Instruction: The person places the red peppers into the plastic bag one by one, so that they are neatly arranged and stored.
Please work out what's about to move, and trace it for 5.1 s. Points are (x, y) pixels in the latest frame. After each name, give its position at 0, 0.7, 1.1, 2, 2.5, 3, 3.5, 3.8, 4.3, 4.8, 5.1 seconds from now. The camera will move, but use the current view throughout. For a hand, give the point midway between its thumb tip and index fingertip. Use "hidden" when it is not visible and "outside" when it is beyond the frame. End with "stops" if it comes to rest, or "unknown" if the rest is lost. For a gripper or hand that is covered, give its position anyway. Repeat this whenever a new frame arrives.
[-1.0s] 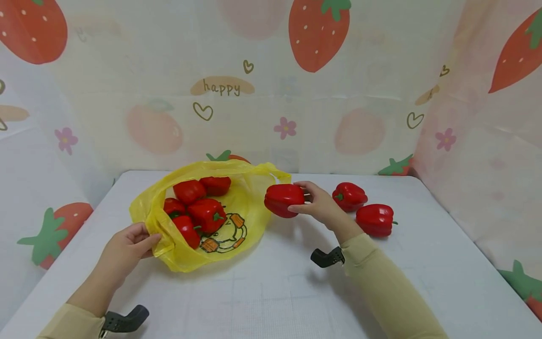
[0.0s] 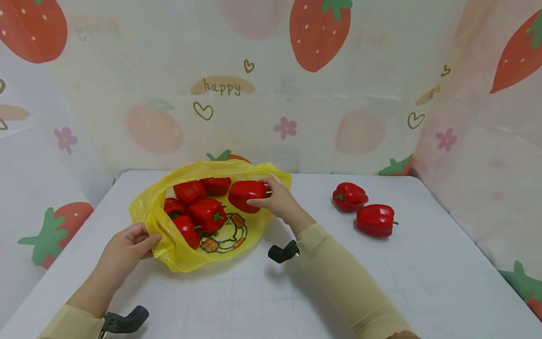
red bell pepper: (247, 196) (238, 198) (234, 200) stops
right hand: (251, 189) (242, 191) (237, 193) (242, 195) (248, 192) (264, 190) (290, 189) (308, 189) (341, 189) (366, 194) (374, 196)

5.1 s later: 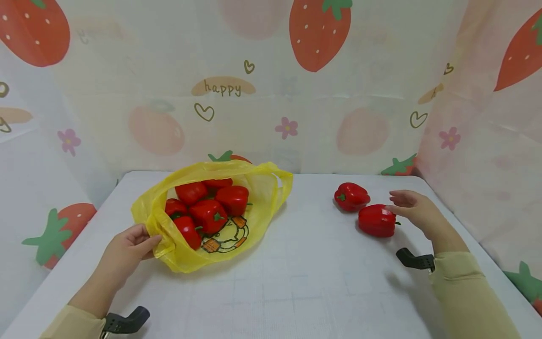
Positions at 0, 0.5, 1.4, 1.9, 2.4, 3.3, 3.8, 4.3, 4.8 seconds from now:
red bell pepper: (377, 220) (377, 221) (376, 221) (367, 210) (336, 198) (278, 198) (243, 213) (227, 233) (221, 240)
right hand: (376, 197) (372, 209) (371, 214) (362, 204) (334, 193) (280, 193) (248, 206) (232, 224) (225, 231)

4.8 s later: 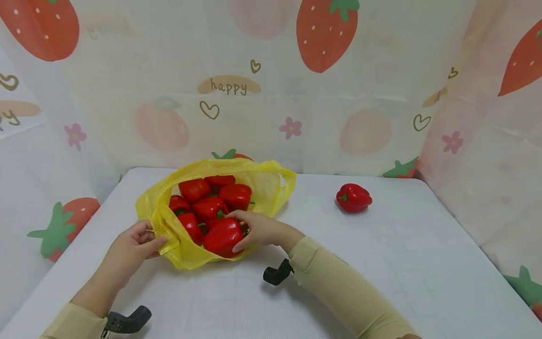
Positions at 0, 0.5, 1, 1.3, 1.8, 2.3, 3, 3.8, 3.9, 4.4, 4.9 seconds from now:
right hand: (228, 229) (226, 228) (233, 220) (246, 209) (278, 191) (316, 183) (348, 184) (345, 192) (345, 193) (347, 199) (345, 198)

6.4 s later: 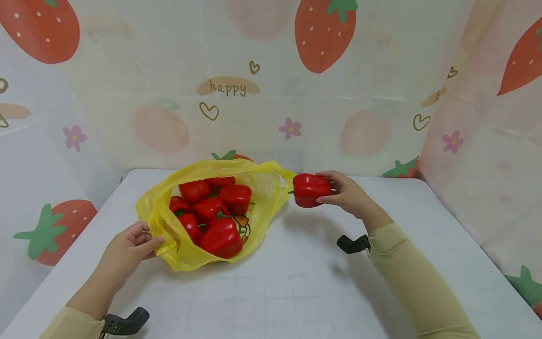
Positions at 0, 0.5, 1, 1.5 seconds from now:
red bell pepper: (311, 190) (279, 199) (258, 211) hidden
right hand: (310, 186) (280, 193) (259, 203) unknown

